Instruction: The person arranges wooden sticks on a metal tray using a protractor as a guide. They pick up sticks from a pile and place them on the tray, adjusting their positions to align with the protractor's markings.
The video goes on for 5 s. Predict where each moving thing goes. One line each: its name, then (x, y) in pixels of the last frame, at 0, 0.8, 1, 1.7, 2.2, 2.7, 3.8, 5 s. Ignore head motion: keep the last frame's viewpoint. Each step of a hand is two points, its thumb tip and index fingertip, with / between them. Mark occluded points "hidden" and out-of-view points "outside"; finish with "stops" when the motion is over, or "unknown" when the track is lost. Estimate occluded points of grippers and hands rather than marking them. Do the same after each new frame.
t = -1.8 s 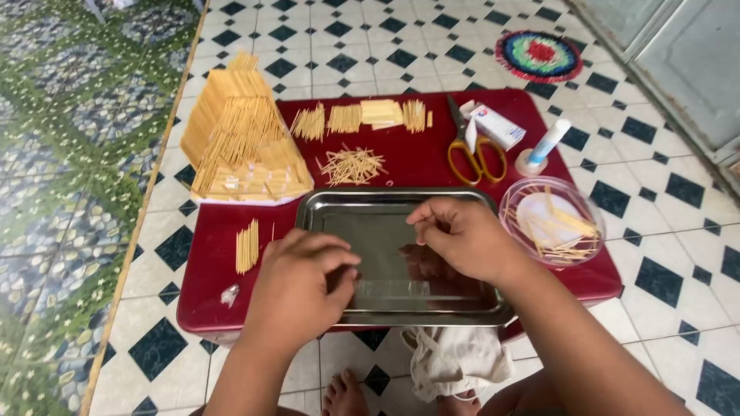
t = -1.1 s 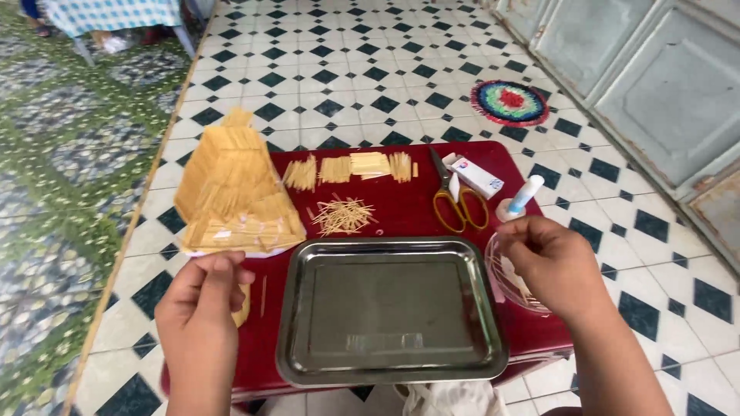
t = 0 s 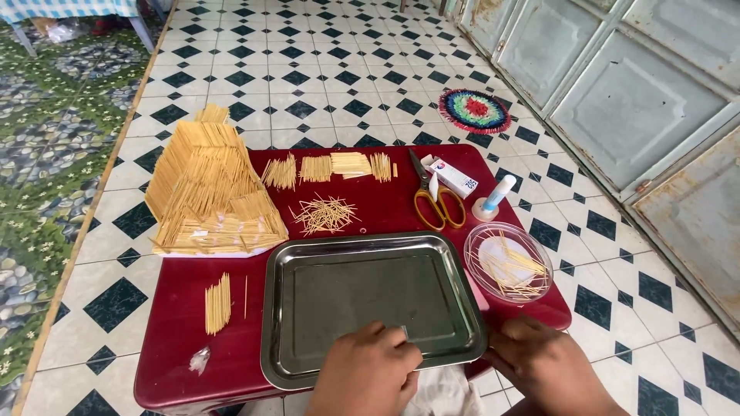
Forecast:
clear plastic protractor: hidden hidden (367, 300) (365, 304) (366, 306) (367, 305) (364, 307) (354, 311)
left hand: (407, 370)/(405, 367) (373, 312)/(375, 284) (368, 305)/(365, 310) (341, 309)/(339, 312) (342, 309)/(343, 313) (342, 308)/(342, 311) (334, 315)/(342, 302) (237, 299)/(234, 300)
right hand: (489, 353)/(483, 327) (382, 308)/(375, 300) (373, 297)/(376, 270) (382, 299)/(378, 294) (381, 303)/(380, 300) (381, 302)/(381, 298) (385, 308)/(381, 296) (385, 307)/(373, 312)

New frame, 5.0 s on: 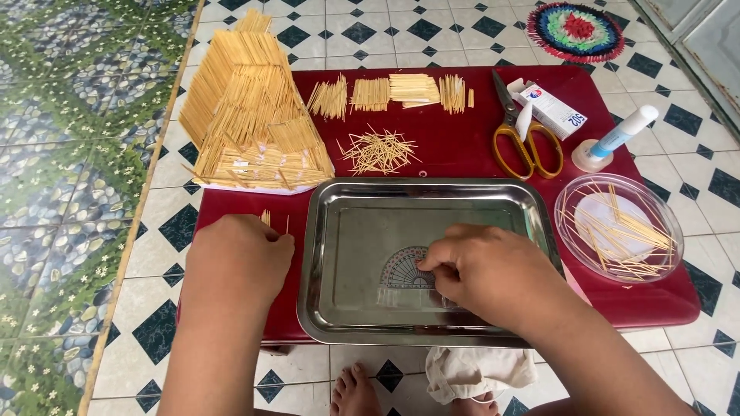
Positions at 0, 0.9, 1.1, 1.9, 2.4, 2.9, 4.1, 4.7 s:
single wooden toothpick: (288, 225) (357, 238) (381, 246) (361, 240) (367, 245) (382, 284) (400, 300) (393, 299)
left hand: (280, 242)/(277, 242) (372, 263)/(364, 286) (371, 277)/(376, 281) (358, 257)/(371, 244) (368, 259)/(375, 258) (376, 281)/(391, 271) (382, 276)/(384, 291) (370, 295)/(356, 301)

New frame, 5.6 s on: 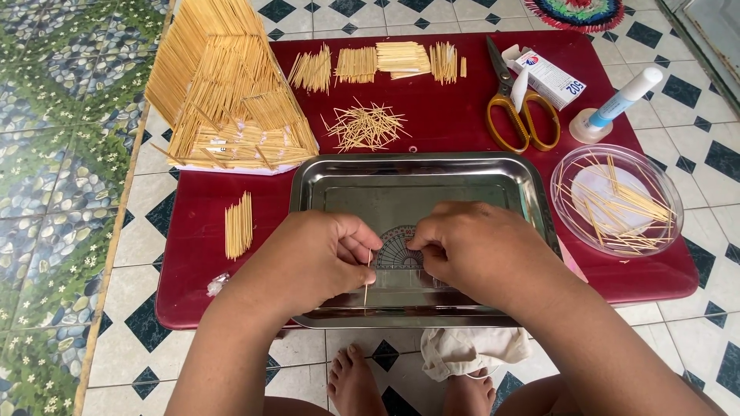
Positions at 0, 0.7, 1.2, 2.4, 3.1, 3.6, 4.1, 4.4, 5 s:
left hand: (375, 281)/(384, 255) (382, 303)/(383, 251) (383, 304)/(386, 251) (382, 302)/(380, 253) (381, 302)/(382, 259) (371, 296)/(366, 289) (381, 302)/(355, 291) (379, 303)/(353, 292) (377, 296)/(373, 270)
right hand: (432, 255)/(419, 256) (431, 256)/(418, 254) (432, 255)/(419, 255) (424, 258)/(421, 260) (410, 268)/(393, 257) (397, 284)/(409, 296) (397, 285)/(409, 295) (391, 277)/(388, 285) (393, 288)/(394, 298)

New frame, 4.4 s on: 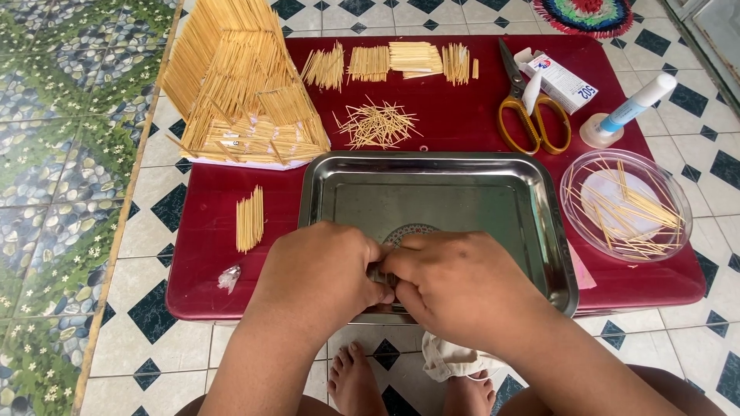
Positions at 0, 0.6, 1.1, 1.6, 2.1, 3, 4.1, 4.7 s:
clear plastic protractor: (407, 235) (407, 235) (407, 235) (416, 249) (417, 248) (416, 237) (422, 232) (428, 226)
left hand: (388, 301)/(363, 289) (387, 294)/(383, 269) (390, 297)/(374, 282) (390, 298)/(390, 255) stops
right hand: (402, 275)/(398, 283) (403, 286)/(403, 296) (405, 276)/(407, 286) (454, 232)/(430, 228) (450, 232)/(425, 229) (417, 245)/(424, 214) (432, 231)/(441, 214) (438, 224)/(450, 209)

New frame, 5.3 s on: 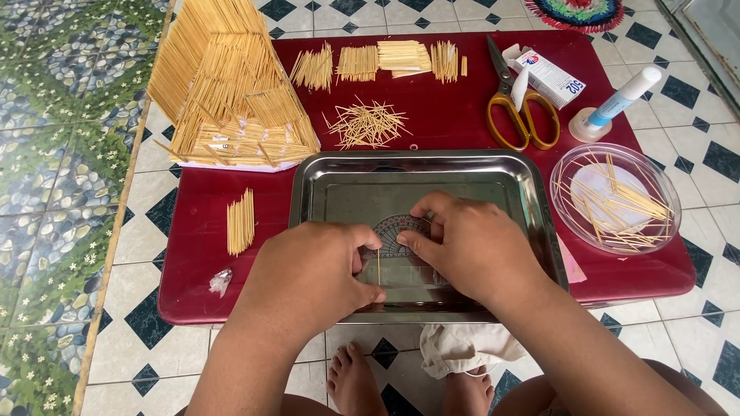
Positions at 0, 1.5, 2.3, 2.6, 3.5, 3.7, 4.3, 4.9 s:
clear plastic protractor: (401, 236) (407, 242) (409, 235) (418, 226) (432, 220) stops
left hand: (383, 301)/(377, 251) (382, 300)/(380, 251) (381, 297)/(381, 250) (380, 298)/(382, 251) (384, 299)/(375, 264) (384, 299)/(374, 269) (388, 297)/(381, 256) (383, 298)/(379, 263)
right hand: (403, 238)/(418, 219) (407, 253)/(409, 221) (415, 242)/(420, 215) (430, 227)/(433, 204) (400, 268)/(387, 272) (399, 268)/(383, 268) (418, 253)/(389, 249) (398, 267)/(389, 273)

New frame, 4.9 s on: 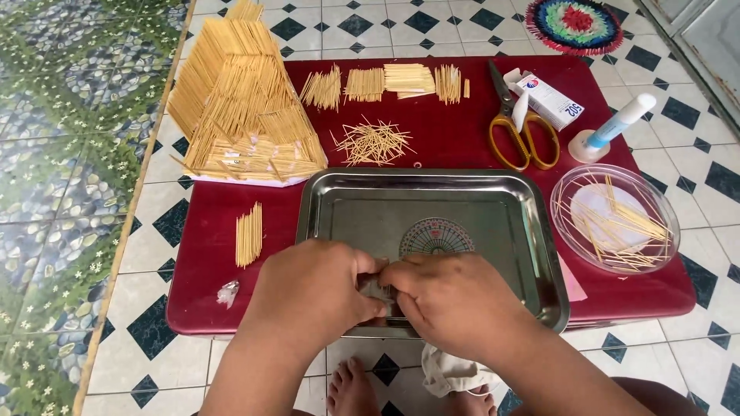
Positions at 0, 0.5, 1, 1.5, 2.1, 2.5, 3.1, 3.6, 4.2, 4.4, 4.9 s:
left hand: (386, 314)/(382, 279) (390, 318)/(376, 291) (386, 310)/(384, 276) (381, 309)/(367, 297) (386, 310)/(378, 278) (386, 309)/(380, 274) (384, 313)/(374, 288) (386, 311)/(378, 278) (384, 300)/(382, 250) (242, 225)/(248, 226) (273, 232)/(240, 260)
right hand: (401, 283)/(392, 289) (404, 287)/(387, 288) (410, 274)/(388, 273) (401, 291)/(387, 290) (399, 294)/(397, 304) (399, 295)/(395, 302) (405, 283)/(387, 280) (415, 272)/(395, 264) (432, 257)/(410, 253) (443, 249)/(417, 240) (455, 240)/(427, 233)

